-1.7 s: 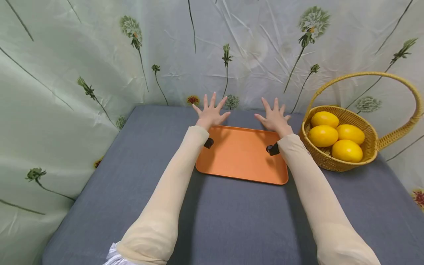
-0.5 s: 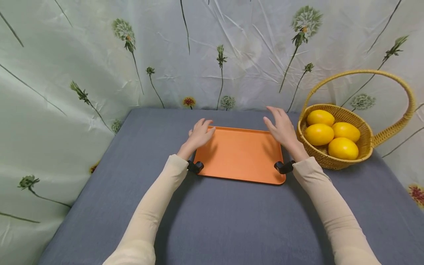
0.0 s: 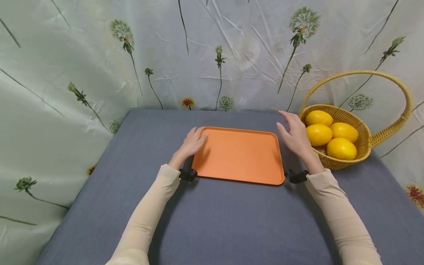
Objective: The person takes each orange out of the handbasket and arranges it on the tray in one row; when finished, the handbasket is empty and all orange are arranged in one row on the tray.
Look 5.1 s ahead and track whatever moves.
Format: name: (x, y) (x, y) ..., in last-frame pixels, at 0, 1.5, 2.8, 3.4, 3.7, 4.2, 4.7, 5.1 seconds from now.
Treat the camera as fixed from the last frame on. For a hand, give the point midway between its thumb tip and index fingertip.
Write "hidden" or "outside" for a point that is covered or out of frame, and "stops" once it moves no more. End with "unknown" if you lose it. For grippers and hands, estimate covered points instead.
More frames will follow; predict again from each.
yellow-orange orange: (341, 149) (341, 149) (337, 149) (336, 145) (337, 143) (339, 141) (341, 139) (337, 137)
left hand: (204, 130) (197, 159) stops
right hand: (278, 117) (349, 138) (331, 146) (332, 141) (335, 139) (339, 137) (342, 135) (338, 133)

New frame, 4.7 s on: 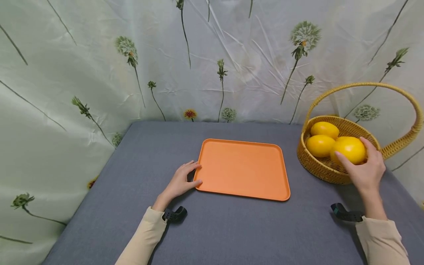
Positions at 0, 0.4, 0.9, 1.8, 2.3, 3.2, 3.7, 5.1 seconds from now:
yellow-orange orange: (348, 151) (344, 149) (331, 146) (297, 135) (287, 135) (262, 141) (250, 144) (221, 144)
right hand: (349, 146) (344, 145) (331, 142) (297, 131) (287, 131) (261, 137) (248, 140) (215, 139)

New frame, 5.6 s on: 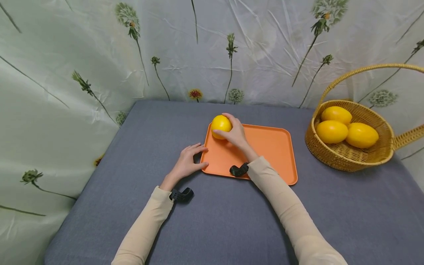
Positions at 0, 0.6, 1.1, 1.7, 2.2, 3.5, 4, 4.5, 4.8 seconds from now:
right hand: (217, 122) (211, 120) (212, 117) (212, 118) (214, 119) (251, 126) (267, 123) (289, 116) (296, 115)

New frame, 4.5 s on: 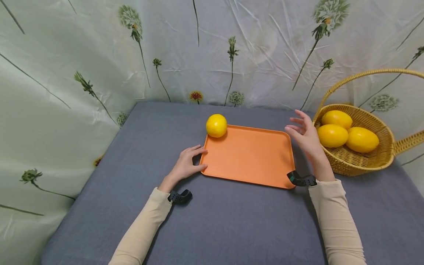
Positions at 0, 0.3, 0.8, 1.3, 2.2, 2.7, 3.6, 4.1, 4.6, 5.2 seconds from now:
yellow-orange orange: (333, 136) (333, 136) (333, 136) (333, 136) (333, 136) (329, 134) (326, 132) (329, 131) (334, 129) (336, 128)
right hand: (290, 119) (296, 118) (315, 116) (331, 118) (343, 125) (332, 127) (324, 127) (328, 125) (334, 125) (335, 124)

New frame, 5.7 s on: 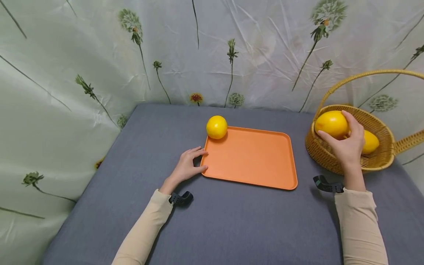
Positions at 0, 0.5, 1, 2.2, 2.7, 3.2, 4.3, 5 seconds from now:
yellow-orange orange: (331, 124) (318, 124) (301, 129) (273, 133) (262, 132) (251, 132) (239, 131) (237, 131)
right hand: (330, 122) (317, 123) (299, 129) (270, 134) (258, 133) (247, 133) (235, 131) (234, 131)

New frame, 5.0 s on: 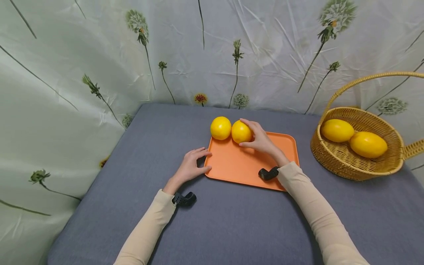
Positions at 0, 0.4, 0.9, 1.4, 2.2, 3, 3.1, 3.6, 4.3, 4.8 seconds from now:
right hand: (238, 132) (239, 131) (246, 132) (263, 130) (295, 131) (338, 125) (343, 124) (351, 126) (348, 122) (338, 119)

